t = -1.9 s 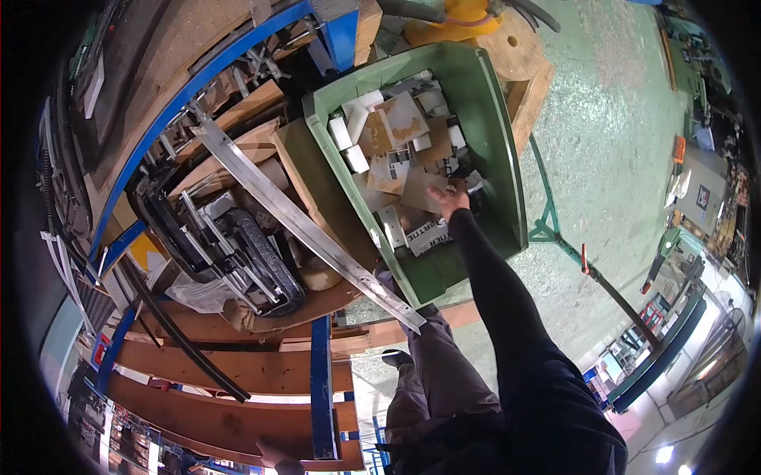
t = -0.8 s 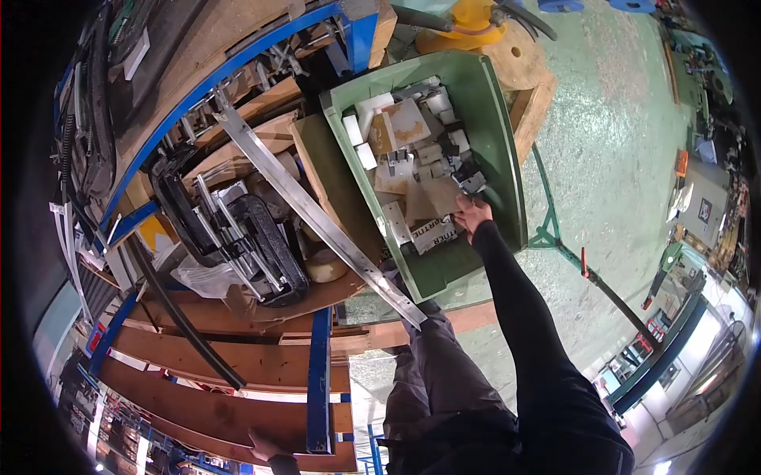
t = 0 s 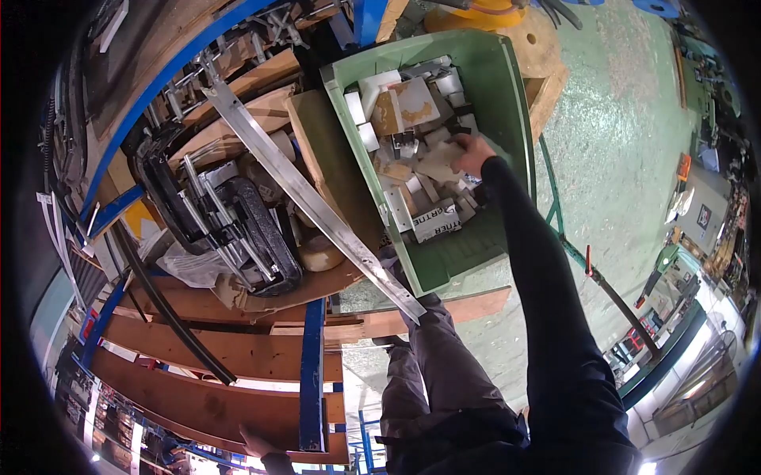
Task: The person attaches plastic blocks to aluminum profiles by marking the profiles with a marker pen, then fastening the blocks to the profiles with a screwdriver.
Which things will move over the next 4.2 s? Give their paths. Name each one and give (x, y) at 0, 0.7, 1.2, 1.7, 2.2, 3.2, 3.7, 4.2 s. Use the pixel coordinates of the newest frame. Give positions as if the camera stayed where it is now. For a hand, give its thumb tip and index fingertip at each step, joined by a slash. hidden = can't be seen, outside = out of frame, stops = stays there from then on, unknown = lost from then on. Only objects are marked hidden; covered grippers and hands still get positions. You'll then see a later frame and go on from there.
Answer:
translucent square plastic plate: (442, 162) (398, 99) (407, 106) (503, 224) (480, 276) (316, 298) (284, 360) (310, 473)
thick plastic block with torn brown paper: (413, 104) (413, 104) (404, 124) (482, 234) (468, 313) (325, 330) hidden hidden
brown paper-faced square plate: (383, 115) (383, 115) (383, 115) (383, 115) (383, 115) (394, 116) (338, 435) outside
small translucent plastic piece: hidden hidden hidden hidden (365, 299) (314, 320) hidden hidden
left hand: (240, 429)/(242, 422) (239, 426)/(245, 421) (239, 423)/(248, 424) (328, 357)/(324, 330) (349, 276)/(368, 266) (301, 329)/(310, 289) (287, 397)/(274, 345) outside/(290, 460)
right hand: (450, 167)/(452, 140) (398, 100)/(435, 83) (401, 118)/(423, 98) (506, 238)/(476, 212) (480, 303)/(476, 260) (390, 119)/(416, 117) (373, 419)/(377, 386) outside/(325, 472)

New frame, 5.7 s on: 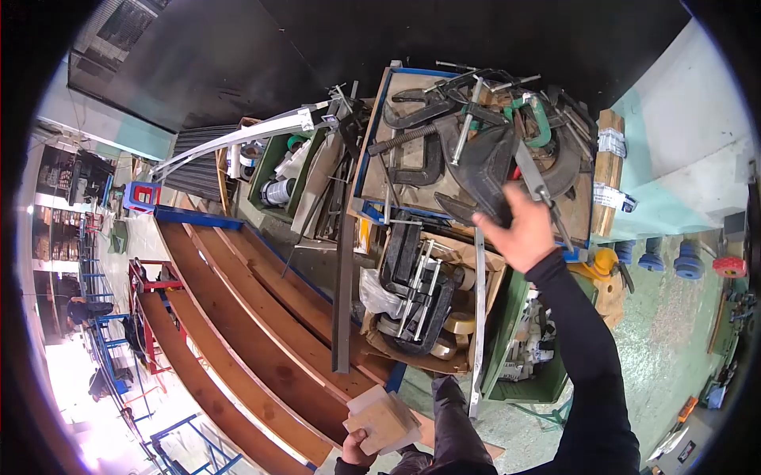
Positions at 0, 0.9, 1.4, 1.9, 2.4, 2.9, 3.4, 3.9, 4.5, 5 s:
translucent square plastic plate: (383, 418) (346, 419) (336, 425) outside outside outside outside (153, 457) (130, 427) (116, 407)
brown paper-faced square plate: (380, 423) (331, 419) (313, 438) outside outside outside outside (149, 461) (126, 430) (113, 409)
black C-clamp: (416, 108) (407, 115) (372, 229) (313, 460) outside outside (174, 452) (151, 407) (140, 377) hidden
left hand: (362, 433)/(367, 408) (325, 432)/(334, 417) (316, 439)/(327, 419) outside outside outside outside (155, 464)/(155, 458) (131, 433)/(132, 428) (116, 411)/(117, 407)
right hand: (483, 215)/(499, 195) (401, 120)/(405, 111) (368, 127)/(384, 89) outside outside outside (170, 466)/(170, 463) (167, 430)/(168, 428) (136, 386)/(136, 385) (134, 384)/(135, 382)

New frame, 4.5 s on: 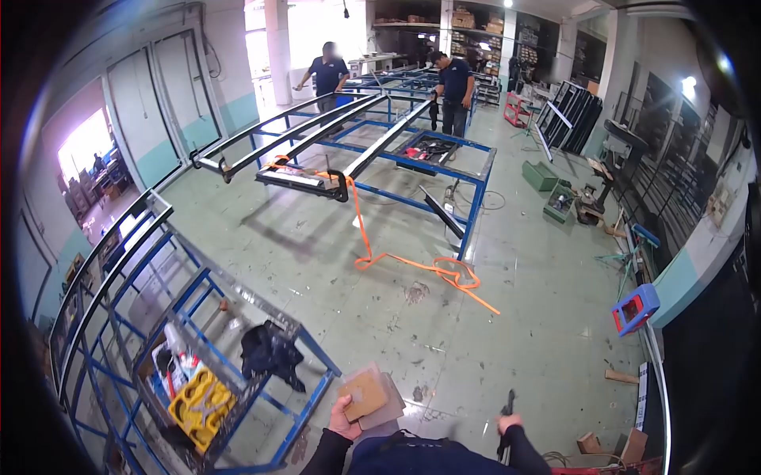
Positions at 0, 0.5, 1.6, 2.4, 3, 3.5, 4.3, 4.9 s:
translucent square plastic plate: (376, 400) (383, 221) (387, 150) (420, 137) (417, 149) (415, 142) (401, 145) (402, 156)
brown paper-faced square plate: (363, 394) (377, 220) (383, 148) (422, 139) (430, 149) (425, 145) hidden hidden
black C-clamp: (507, 423) hidden (423, 143) (430, 148) stops
left hand: (348, 396)/(362, 386) (369, 214)/(379, 220) (379, 143)/(381, 151) (415, 134)/(417, 139) (414, 147)/(409, 148) (416, 140)/(409, 142) (397, 141)/(398, 148) (399, 151)/(396, 158)
right hand: (496, 419)/(502, 423) (457, 340)/(463, 349) (428, 146)/(427, 143) (424, 135)/(423, 139) (432, 146)/(432, 151) (426, 142)/(428, 146) (432, 147)/(433, 147) (419, 146)/(420, 148)

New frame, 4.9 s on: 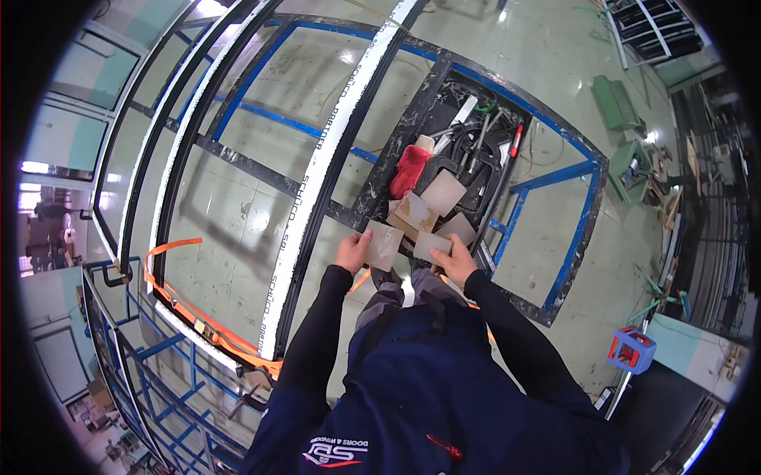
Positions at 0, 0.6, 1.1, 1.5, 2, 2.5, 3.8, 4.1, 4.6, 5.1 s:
translucent square plastic plate: (382, 245) (387, 265) (387, 267) (416, 280) (425, 278) (425, 272) (421, 275) (417, 276) (412, 262) (424, 269)
small translucent plastic piece: (432, 247) (406, 271) (412, 251) (422, 254) (434, 258) (445, 261) hidden hidden hidden hidden
left hand: (371, 233)/(365, 241) (377, 257)/(384, 265) (380, 255)/(391, 265) (417, 265)/(424, 277) (419, 256)/(420, 270) (421, 250)/(427, 262) (414, 255)/(421, 266) (414, 256)/(420, 269) (416, 242)/(419, 246) (434, 254)/(431, 249)
right hand: (432, 248)/(435, 241) (410, 276)/(417, 265) (410, 246)/(418, 249) (440, 261)/(436, 257) (447, 272)/(446, 271) (449, 261)/(448, 263) (437, 255)/(437, 257) (455, 247)/(460, 237) (448, 271)/(462, 256) (459, 248)/(463, 242)

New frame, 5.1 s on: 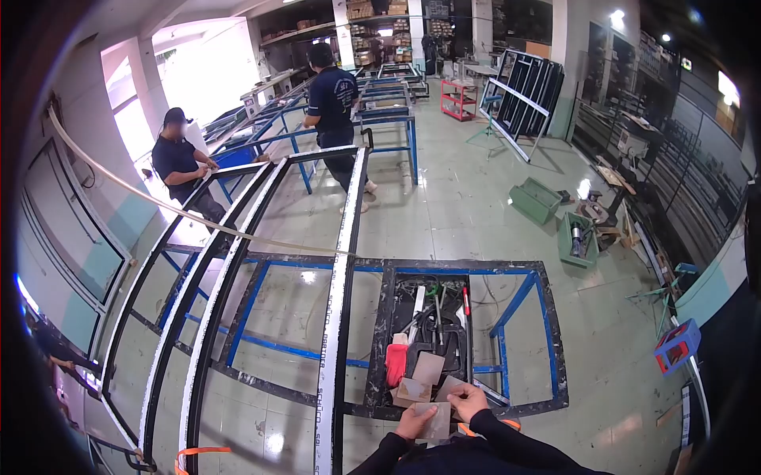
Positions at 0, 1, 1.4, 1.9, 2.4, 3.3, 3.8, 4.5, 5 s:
translucent square plastic plate: (433, 420) (410, 416) (388, 409) (413, 424) (416, 423) (417, 427) (414, 424) (427, 426) (428, 427)
left hand: (435, 408)/(432, 406) (386, 401)/(415, 394) (360, 402)/(380, 388) (393, 412)/(417, 411) (398, 418)/(420, 414) (396, 423)/(418, 416) (396, 421)/(417, 417) (431, 433)/(419, 422) (429, 434)/(419, 424)
right hand: (450, 396)/(451, 391) (425, 401)/(424, 393) (457, 425)/(456, 403) (429, 428)/(429, 425) (425, 425)/(427, 425) (417, 421)/(422, 422) (422, 422)/(424, 424) (428, 415)/(434, 416) (423, 411)/(428, 413)

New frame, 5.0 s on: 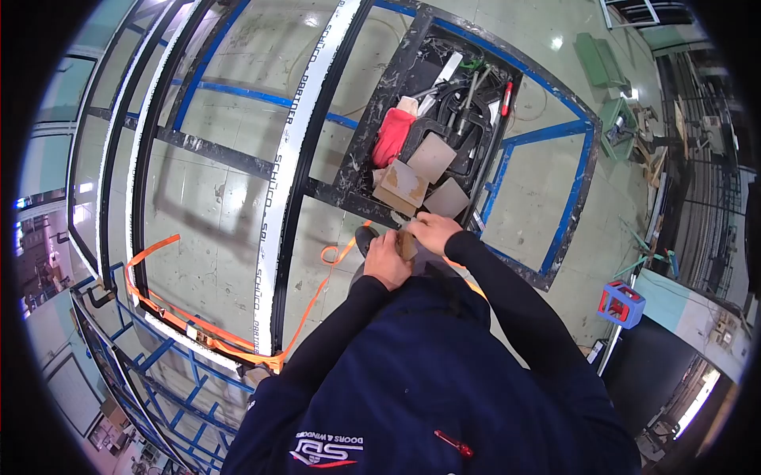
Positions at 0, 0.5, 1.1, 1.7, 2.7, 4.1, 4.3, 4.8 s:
translucent square plastic plate: (408, 247) (386, 253) (384, 236) (386, 235) (351, 249) (394, 234) stops
small translucent plastic piece: (402, 221) hidden hidden hidden (442, 252) (410, 246) (405, 251) (399, 256)
left hand: (407, 257)/(398, 238) (377, 241)/(399, 237) (360, 224)/(390, 224) (364, 225)/(386, 218) (361, 252)/(338, 224) (384, 226)/(389, 229) (383, 221)/(384, 225) (375, 218)/(387, 233)
right hand: (411, 224)/(414, 227) (431, 216)/(433, 222) (399, 251)/(400, 253) (392, 232)/(396, 235) (436, 250)/(436, 231) (398, 260)/(415, 242) (398, 255)/(410, 243) (392, 256)/(406, 242)

